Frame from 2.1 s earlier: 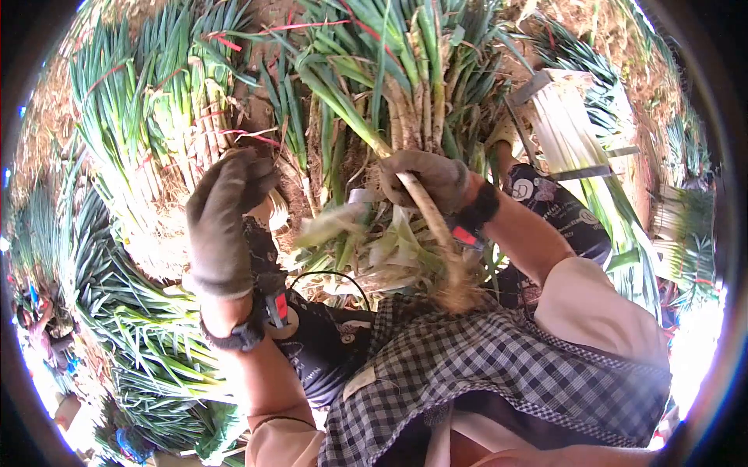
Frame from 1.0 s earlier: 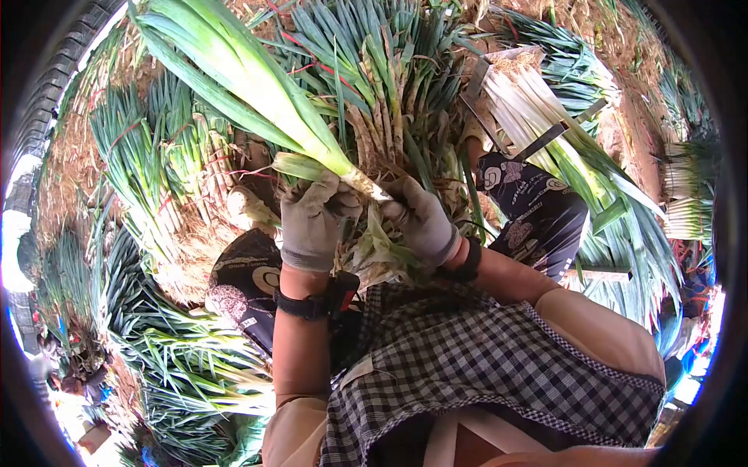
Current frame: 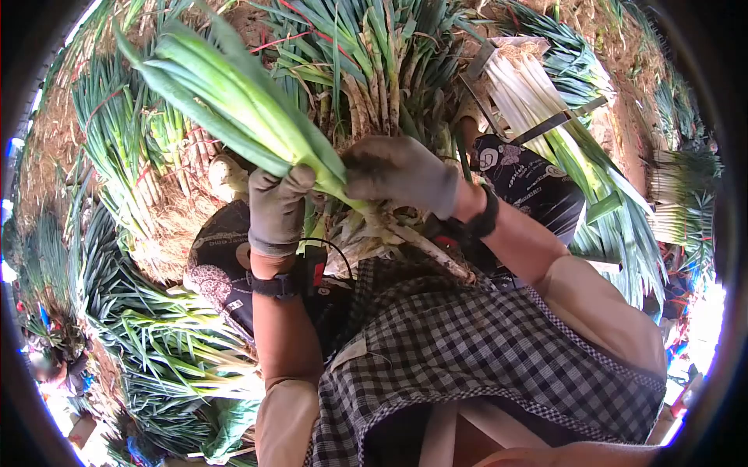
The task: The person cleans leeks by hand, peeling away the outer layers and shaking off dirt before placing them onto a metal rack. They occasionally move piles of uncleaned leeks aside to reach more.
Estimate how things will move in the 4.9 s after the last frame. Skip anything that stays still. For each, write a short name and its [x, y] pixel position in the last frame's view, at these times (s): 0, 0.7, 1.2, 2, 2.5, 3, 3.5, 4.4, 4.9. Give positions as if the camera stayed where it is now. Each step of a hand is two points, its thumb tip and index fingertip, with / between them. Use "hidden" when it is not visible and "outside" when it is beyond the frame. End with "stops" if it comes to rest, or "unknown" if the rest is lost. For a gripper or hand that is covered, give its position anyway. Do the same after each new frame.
leek with thick pale green leaves: [321, 177] [265, 175] [277, 191] [301, 202] [213, 217] [110, 266] [143, 224] [138, 232] [141, 238]
long leek with blue-green leaves: hidden hidden hidden hidden hidden hidden [287, 144] [301, 157] [342, 119]
left hand: [304, 164]/[306, 152] [253, 165]/[256, 170] [265, 191]/[277, 176] [285, 202]/[289, 173] [180, 196]/[198, 201] [81, 262]/[89, 231] [139, 206]/[149, 182] [137, 213]/[149, 197] [135, 219]/[140, 211]
right hand: [350, 193]/[355, 177] [405, 250]/[404, 227] [346, 206]/[351, 194] [388, 218]/[386, 213] [390, 276]/[398, 277] [453, 260]/[443, 245] [302, 188]/[306, 179] [286, 187]/[295, 174] [346, 144]/[355, 139]

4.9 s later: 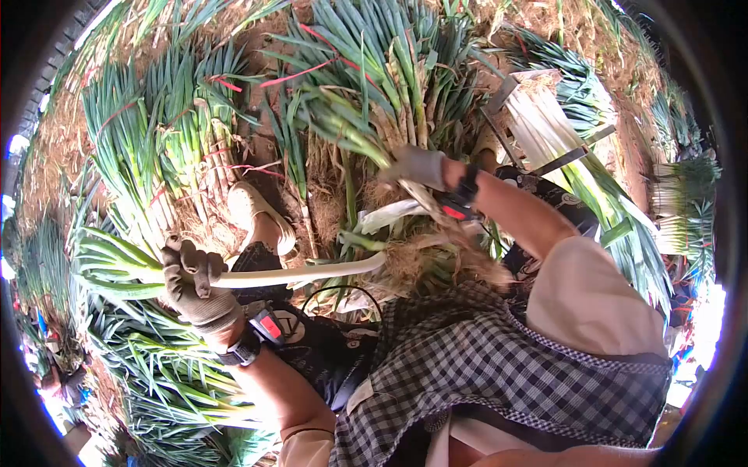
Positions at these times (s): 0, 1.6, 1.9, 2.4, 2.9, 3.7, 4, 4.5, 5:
leek with thick pale green leaves: [178, 278] hidden hidden hidden [420, 103] [387, 117] [393, 199] [311, 130] [342, 122]
long leek with blue-green leaves: [380, 155] hidden hidden hidden [356, 29] [395, 52] [434, 58] [441, 97] [389, 137]
left hand: [169, 256]/[177, 249] [426, 146]/[377, 112] [482, 125]/[447, 83] [549, 145]/[526, 110] [505, 123]/[487, 98] [436, 90]/[407, 58] [427, 199]/[420, 186] [348, 97]/[349, 70] [375, 119]/[383, 107]
right hand: [385, 182]/[391, 176] [438, 173]/[437, 169] [475, 192]/[477, 189] [493, 176]/[498, 157] [486, 210]/[503, 190] [480, 195]/[464, 185] [511, 163]/[483, 157] [526, 213]/[497, 220] [418, 155]/[416, 135]

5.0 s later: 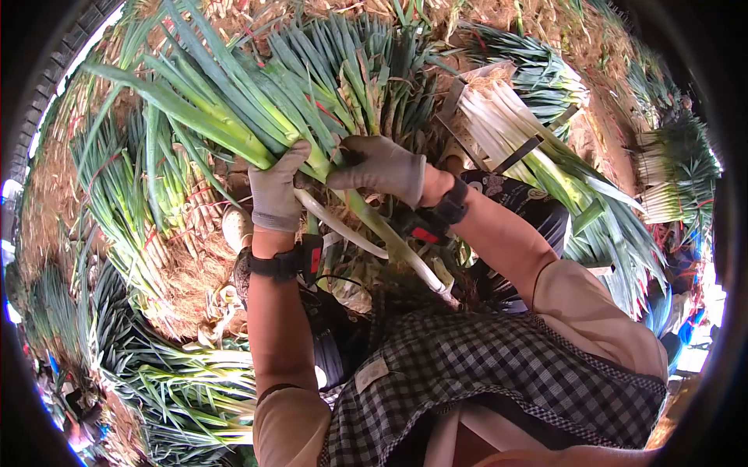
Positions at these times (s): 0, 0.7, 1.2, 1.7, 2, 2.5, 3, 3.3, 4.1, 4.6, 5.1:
leek with thick pale green leaves: [271, 163] [257, 187] [254, 195] [261, 200] [254, 199] [239, 183] [169, 213] [173, 224] [149, 247] [165, 281] [170, 313]
long leek with blue-green leaves: [318, 167] [303, 187] [297, 197] [316, 195] [298, 194] [251, 178] [177, 224] [183, 234] [150, 232] [153, 265] [161, 302]
left hand: [299, 155]/[304, 143] [282, 173]/[279, 166] [274, 193]/[272, 185] [290, 194]/[287, 184] [282, 170]/[281, 161] [261, 162]/[264, 155] [173, 188]/[177, 186] [175, 202]/[177, 206] [146, 218]/[152, 224] [148, 266]/[160, 239] [167, 290]/[152, 279]
right hand: [330, 182]/[337, 162] [408, 198]/[414, 186] [337, 223]/[334, 218] [399, 271]/[404, 255] [377, 245]/[363, 255] [318, 233]/[321, 261] [421, 305]/[419, 314] [468, 319]/[468, 303] [493, 307]/[501, 298] [321, 267]/[321, 245] [288, 228]/[289, 223]

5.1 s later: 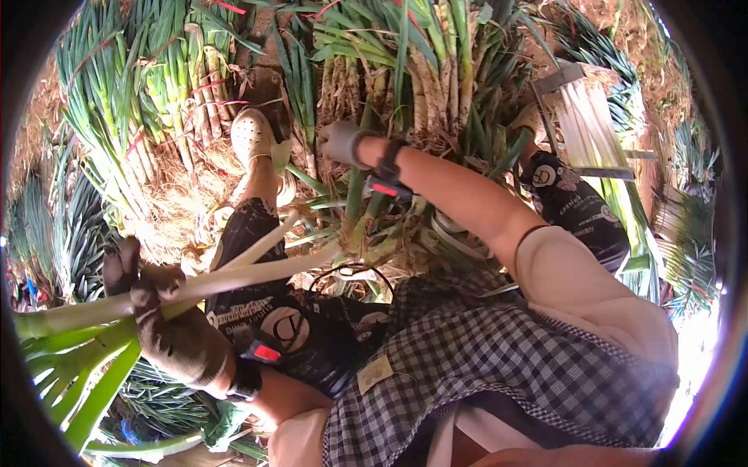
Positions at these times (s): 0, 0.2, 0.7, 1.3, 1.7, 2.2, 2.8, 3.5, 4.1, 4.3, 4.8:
leek with thick pale green leaves: [146, 325] [139, 312] [148, 311] [209, 231] [251, 170] [240, 177] [254, 156] [223, 210] [337, 180] [333, 182] [352, 182]
long leek with blue-green leaves: [129, 304] [120, 294] [131, 283] [193, 198] [275, 152] [265, 164] [284, 139] [242, 194] [372, 157] [365, 159] [383, 164]
slender leek with green leaves: [306, 135] [306, 135] [300, 81] [446, 98] [368, 193] [326, 168] [366, 141] [486, 53] [430, 211] [424, 208] [437, 209]
left hand: [137, 289]/[112, 253] [125, 274]/[121, 250] [145, 258]/[136, 228] [263, 167]/[200, 111] [319, 144]/[305, 117] [295, 152]/[270, 127] [312, 122]/[293, 99] [278, 147]/[262, 141] [398, 165]/[396, 137] [397, 169]/[394, 147] [412, 173]/[416, 162]
right hand: [323, 155]/[325, 147] [316, 173]/[321, 170] [302, 122]/[302, 116] [488, 236]/[439, 221] [425, 301]/[410, 267] [457, 286]/[468, 272] [425, 243]/[409, 251] [499, 141]/[480, 131] [443, 239]/[465, 199] [457, 255]/[479, 232] [554, 252]/[555, 204]

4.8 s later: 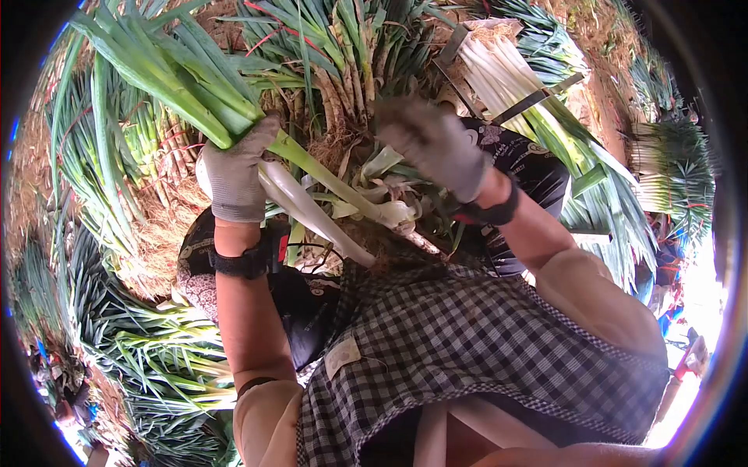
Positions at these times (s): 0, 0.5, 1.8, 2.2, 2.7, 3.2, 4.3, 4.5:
leek with thick pale green leaves: [230, 142] [205, 139] [158, 179] [180, 155] [162, 178] [191, 139] [441, 39] [449, 41]
long leek with blue-green leaves: [245, 128] [217, 129] [152, 173] [174, 149] [157, 173] [185, 133] [505, 30] [432, 30]
slender leek with green leaves: [280, 142] [233, 123] [142, 166] [161, 142] [148, 169] [178, 129] [493, 16] [490, 19]
left hand: [263, 129]/[266, 122] [238, 117]/[230, 103] [125, 162]/[139, 157] [152, 150]/[163, 136] [135, 169]/[144, 158] [169, 124]/[175, 107] unknown
right hand: [383, 141]/[379, 112] [290, 164]/[301, 201] [421, 225]/[426, 208] [400, 42]/outside [473, 223]/[467, 220] [568, 247]/[533, 207] outside outside

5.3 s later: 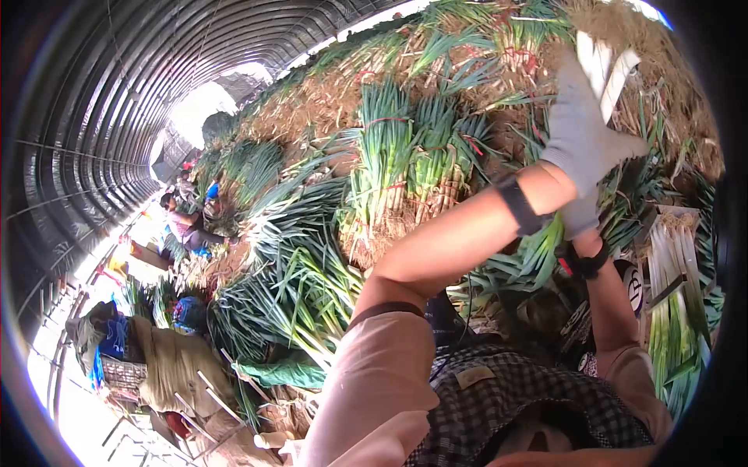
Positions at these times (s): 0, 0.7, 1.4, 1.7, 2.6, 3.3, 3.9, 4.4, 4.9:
leek with thick pale green leaves: [567, 198] hidden hidden hidden hidden [696, 323] [679, 313] stops
long leek with blue-green leaves: [561, 195] hidden hidden hidden hidden [699, 319] [684, 310] stops
slender leek with green leaves: [556, 201] hidden hidden hidden hidden [703, 317] [689, 309] stops
left hand: [624, 126]/[575, 55] [655, 135]/[622, 49] unknown
right hand: [553, 176]/[556, 156] [554, 189]/[552, 172] unknown

